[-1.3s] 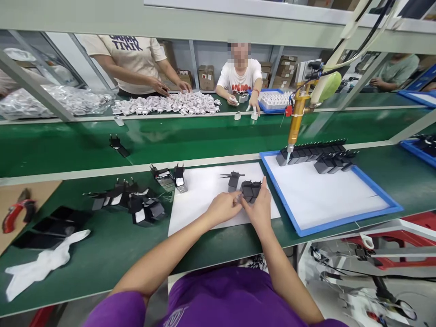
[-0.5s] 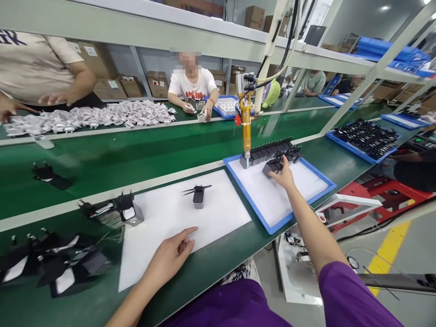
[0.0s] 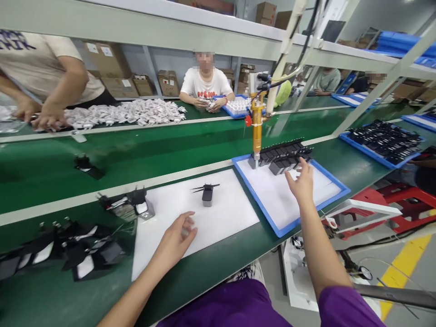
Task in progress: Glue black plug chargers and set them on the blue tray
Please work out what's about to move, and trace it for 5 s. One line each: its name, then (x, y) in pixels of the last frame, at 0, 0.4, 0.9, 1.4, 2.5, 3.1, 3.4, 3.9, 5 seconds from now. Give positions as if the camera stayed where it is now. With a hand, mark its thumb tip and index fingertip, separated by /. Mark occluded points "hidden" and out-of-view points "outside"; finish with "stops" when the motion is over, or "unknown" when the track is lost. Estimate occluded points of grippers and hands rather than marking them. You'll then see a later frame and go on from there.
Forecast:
black plug charger: (207, 194) (215, 196) (213, 198) (213, 199) (266, 180) stops
gold glue dispenser: (257, 129) (257, 129) (257, 129) (257, 129) (257, 129) (217, 146) (197, 154) (187, 154) (190, 155)
black plug charger: (89, 167) (89, 167) (89, 167) (89, 167) (142, 158) (177, 238) (176, 245) (179, 234) (198, 228)
left hand: (198, 227)/(197, 214) (213, 225)/(210, 196) (207, 220)/(203, 198) (206, 217)/(203, 197) (157, 158)/(151, 155) (189, 247)/(197, 219) (195, 252)/(192, 216) (191, 240)/(185, 228) (207, 235)/(200, 223)
right hand: (286, 172)/(299, 158) (212, 209)/(221, 186) (217, 205)/(216, 200) (219, 205)/(218, 199) (257, 150)/(258, 135) (210, 158)/(211, 150) (192, 167)/(188, 158) (182, 173)/(174, 167) (180, 171)/(176, 170)

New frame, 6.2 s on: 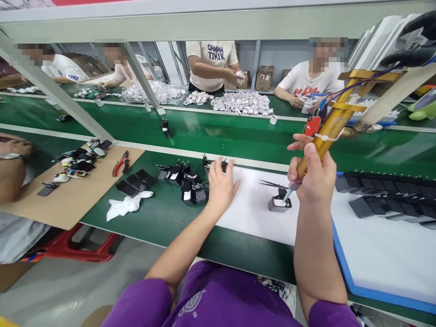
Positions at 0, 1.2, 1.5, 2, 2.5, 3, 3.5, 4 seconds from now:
gold glue dispenser: (327, 134) (320, 134) (319, 135) (320, 137) (318, 138) (324, 135) (326, 133) (322, 134)
black plug charger: (223, 167) (240, 200) (257, 209) (261, 210) (275, 213) (257, 196) (264, 195) (264, 195)
black plug charger: (166, 128) (166, 128) (166, 128) (166, 128) (166, 128) (166, 128) (166, 128) (222, 131)
left hand: (238, 180)/(234, 162) (245, 208)/(241, 197) (262, 218)/(260, 203) (265, 220)/(262, 204) (279, 221)/(273, 208) (262, 203)/(256, 191) (250, 177)/(248, 161) (228, 139)/(220, 131)
right hand: (308, 144)/(297, 139) (295, 150)/(283, 144) (294, 152)/(281, 148) (295, 152)/(284, 159) (294, 153)/(282, 159) (312, 146)/(288, 145) (296, 150)/(297, 147) (287, 152)/(289, 149)

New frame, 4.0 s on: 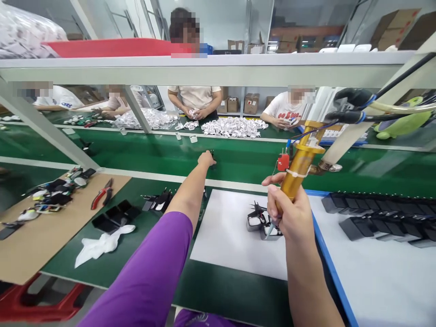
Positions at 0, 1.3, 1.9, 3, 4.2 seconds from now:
gold glue dispenser: (300, 168) (274, 234) (292, 180) (295, 179) (302, 169)
black plug charger: (212, 159) (203, 283) (236, 264) (265, 258) (248, 210)
left hand: (219, 164)/(211, 156) (229, 247)/(233, 238) (252, 265)/(246, 250) (272, 261)/(265, 245) (212, 199)/(217, 184)
right hand: (270, 185)/(273, 180) (266, 203)/(271, 199) (265, 198)/(260, 190) (269, 197)/(261, 197) (284, 181)/(276, 179)

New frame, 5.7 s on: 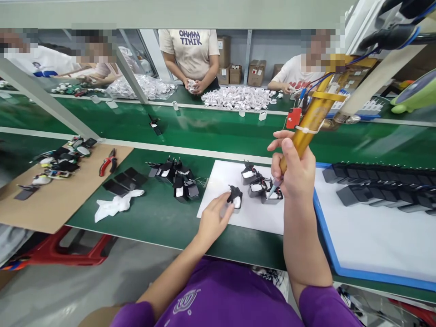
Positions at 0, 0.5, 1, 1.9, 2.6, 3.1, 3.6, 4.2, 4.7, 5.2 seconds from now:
black plug charger: (236, 198) (249, 205) (253, 207) (243, 198) (236, 169) stops
black plug charger: (156, 126) (156, 126) (156, 126) (156, 126) (156, 126) (178, 137) (217, 155) (232, 205) (257, 205) (264, 205)
left hand: (233, 205)/(232, 194) (251, 214)/(249, 200) (255, 216)/(251, 202) (246, 205)/(240, 192) (221, 161)/(218, 148) unknown
right hand: (286, 138)/(277, 136) (279, 143)/(266, 145) (281, 144)/(269, 148) (291, 141)/(273, 141) (289, 139)/(278, 139) (282, 141)/(274, 139) (284, 139)/(276, 138) (279, 143)/(268, 142) (279, 144)/(270, 158) (280, 147)/(264, 149)

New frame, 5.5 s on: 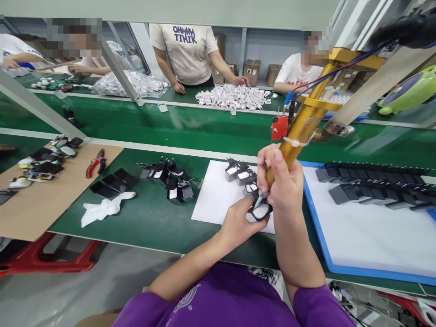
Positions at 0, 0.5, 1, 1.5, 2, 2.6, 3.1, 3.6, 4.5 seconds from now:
gold glue dispenser: (299, 134) (297, 133) (301, 131) (334, 130) (353, 136) (360, 125) stops
black plug charger: (265, 195) (265, 195) (265, 195) (265, 195) (265, 195) (265, 195) (265, 195) (278, 192) (274, 198)
black plug charger: (251, 189) (251, 189) (251, 189) (251, 189) (251, 189) (251, 189) (251, 189) (254, 188) (261, 186)
black plug charger: (261, 210) (257, 210) (242, 203) (224, 193) (223, 197) (224, 204) (238, 207) (265, 191) (262, 180)
left hand: (264, 216)/(260, 209) (264, 215)/(259, 207) (251, 214)/(246, 200) (227, 202)/(225, 190) (229, 206)/(228, 194) (233, 215)/(233, 200) (243, 213)/(243, 200) (254, 193)/(252, 183) (255, 193)/(250, 174)
right hand: (273, 151)/(264, 164) (276, 152)/(262, 158) (282, 147)/(265, 150) (303, 143)/(317, 137) (314, 173)/(330, 159) (269, 184)/(263, 182) (280, 196)/(280, 186) (273, 202)/(273, 186) (266, 208)/(275, 188)

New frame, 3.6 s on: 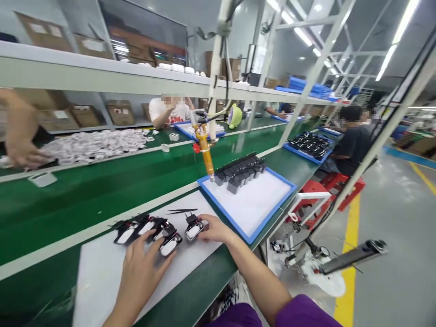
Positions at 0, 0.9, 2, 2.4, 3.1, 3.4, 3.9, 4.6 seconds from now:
black plug charger: (194, 228) (190, 237) (189, 226) (189, 229) (192, 229) (260, 199) (273, 174) (268, 181)
black plug charger: (170, 242) (175, 235) (177, 234) (180, 242) (185, 240) (255, 205) (269, 176) (264, 184)
black plug charger: (146, 227) (146, 227) (146, 227) (146, 227) (146, 227) (146, 227) (146, 227) (151, 236)
black plug charger: (125, 233) (125, 233) (125, 233) (125, 233) (125, 233) (125, 233) (125, 233) (130, 244)
black plug charger: (170, 243) (164, 233) (165, 237) (168, 253) (173, 248) (247, 210) (264, 177) (259, 188)
left hand: (171, 249)/(165, 240) (172, 248)/(159, 231) unknown
right hand: (196, 240)/(191, 224) (193, 251)/(192, 225) (169, 256)/(195, 203) (184, 255)/(200, 209) (184, 254)/(198, 211) (248, 213)/(260, 188) (263, 181)/(275, 168) (172, 250)/(173, 224)

